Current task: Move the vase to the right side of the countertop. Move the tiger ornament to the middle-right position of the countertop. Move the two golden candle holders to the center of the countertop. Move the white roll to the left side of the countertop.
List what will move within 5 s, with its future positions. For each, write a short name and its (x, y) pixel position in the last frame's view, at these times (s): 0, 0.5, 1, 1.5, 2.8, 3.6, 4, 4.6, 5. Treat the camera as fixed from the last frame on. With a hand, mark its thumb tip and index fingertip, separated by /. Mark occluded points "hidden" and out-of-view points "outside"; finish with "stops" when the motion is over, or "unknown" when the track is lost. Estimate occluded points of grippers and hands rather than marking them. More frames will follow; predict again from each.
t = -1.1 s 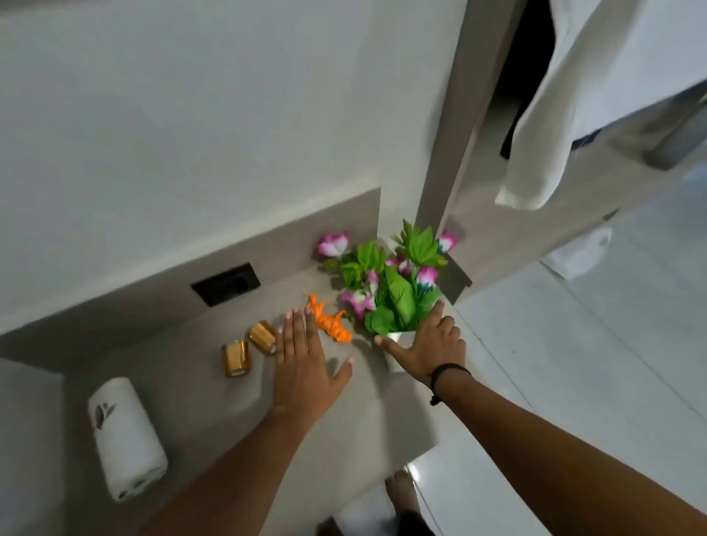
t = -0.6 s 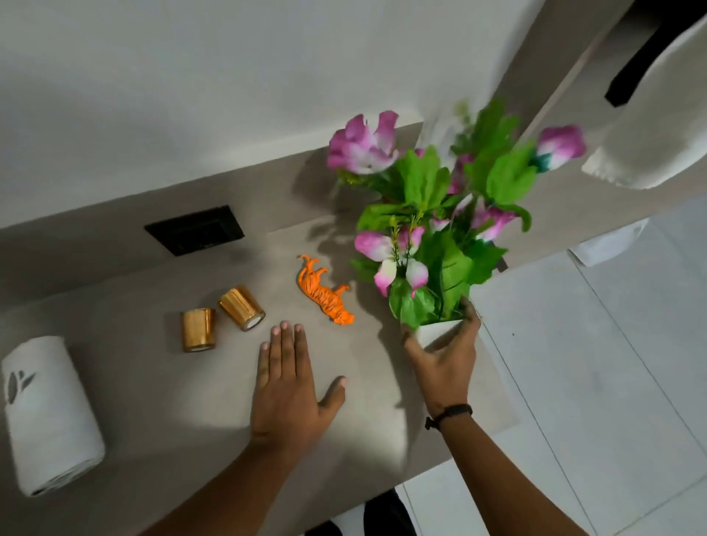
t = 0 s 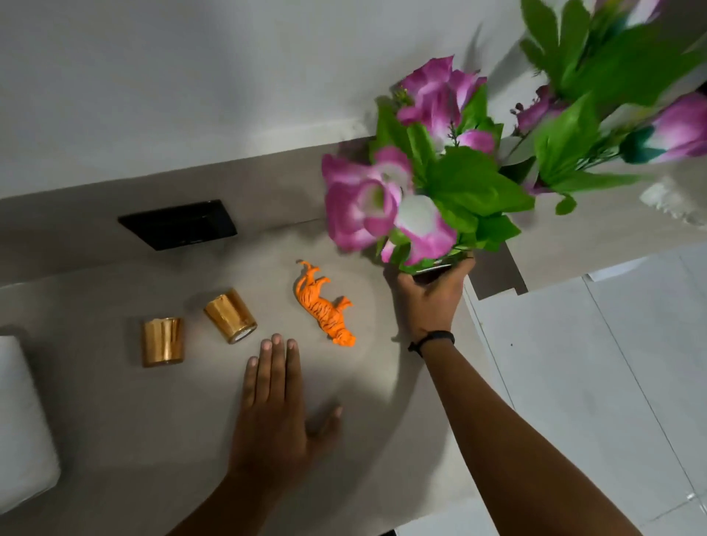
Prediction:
white vase with pink artificial flowers: (464, 182) (447, 190) stops
orange tiger figurine: (323, 308) (323, 308) (332, 262) (334, 254) stops
white roll-shaped dispenser with leaf motif: (22, 425) (22, 425) (22, 425) (22, 425) (22, 425) outside outside outside outside
left hand: (333, 404)/(288, 343) (334, 405)/(287, 344) (337, 402)/(286, 347) (332, 406)/(287, 352) (181, 342)/(119, 323) outside outside outside (144, 375)/(71, 365)
right hand: (394, 265)/(442, 247) (317, 356)/(342, 329) (333, 292)/(341, 285) (345, 294)/(361, 297) (225, 346)/(274, 290) (234, 440)/(247, 369) (232, 438)/(251, 368) (236, 441)/(254, 367) (245, 360)/(289, 310)

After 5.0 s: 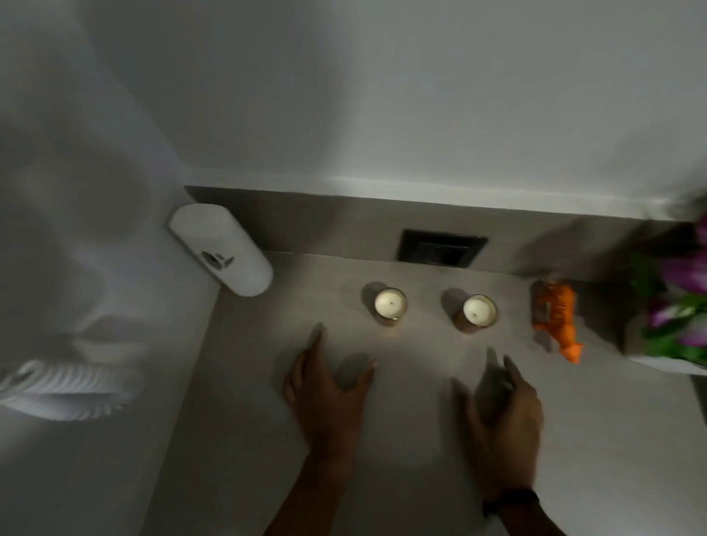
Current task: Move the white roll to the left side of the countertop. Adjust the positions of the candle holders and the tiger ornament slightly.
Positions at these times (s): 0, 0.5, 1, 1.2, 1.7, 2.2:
golden candle holder: (389, 306) (389, 288) (391, 275) stops
golden candle holder: (476, 314) (476, 293) (472, 285) stops
left hand: (373, 362)/(319, 330) (401, 305)/(367, 292) (404, 292)/(367, 281) (417, 327)/(358, 294) (436, 389)/(413, 331) (435, 391)/(413, 332)
right hand: (457, 385)/(501, 354) (452, 306)/(477, 295) (450, 298)/(475, 282) (450, 316)/(482, 297) (545, 332)/(567, 331) (566, 343)/(608, 349)

